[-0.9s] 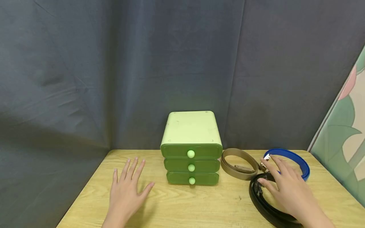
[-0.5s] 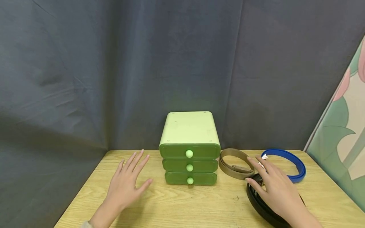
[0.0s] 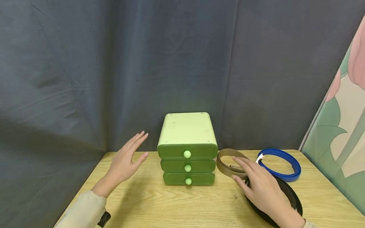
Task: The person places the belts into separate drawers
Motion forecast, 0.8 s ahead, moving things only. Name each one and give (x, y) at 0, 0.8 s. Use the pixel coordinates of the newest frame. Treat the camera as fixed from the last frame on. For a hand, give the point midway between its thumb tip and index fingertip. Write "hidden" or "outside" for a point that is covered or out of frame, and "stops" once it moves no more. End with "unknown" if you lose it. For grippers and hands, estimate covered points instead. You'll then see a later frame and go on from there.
left hand: (152, 145) (166, 133)
right hand: (236, 168) (215, 166)

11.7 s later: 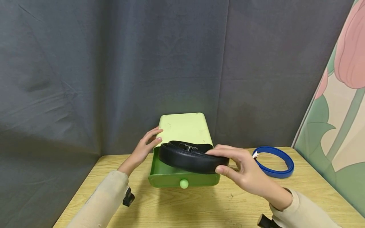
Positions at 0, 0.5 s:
coiled black leather belt: (193, 158) (185, 160)
right hand: (213, 161) (199, 161)

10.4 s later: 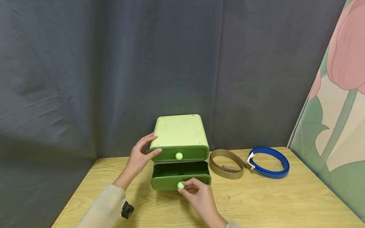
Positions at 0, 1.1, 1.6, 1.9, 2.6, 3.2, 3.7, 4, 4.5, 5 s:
green drawer with round knob: (181, 180) (181, 191) stops
right hand: (183, 188) (185, 202) (187, 203) (195, 203) (224, 187) (230, 170) (228, 162) (226, 164) (224, 170) (226, 165)

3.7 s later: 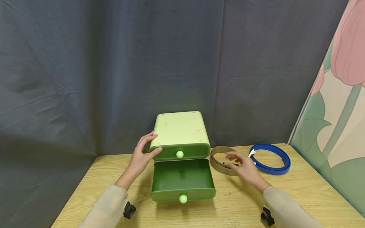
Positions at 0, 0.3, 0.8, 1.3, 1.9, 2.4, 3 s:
coiled tan woven belt: (227, 160) (227, 160) (227, 160) (227, 158) (231, 159) (235, 164) (223, 174)
right hand: (229, 159) (227, 161) (225, 167) (227, 162) (236, 159) (244, 165) (229, 180)

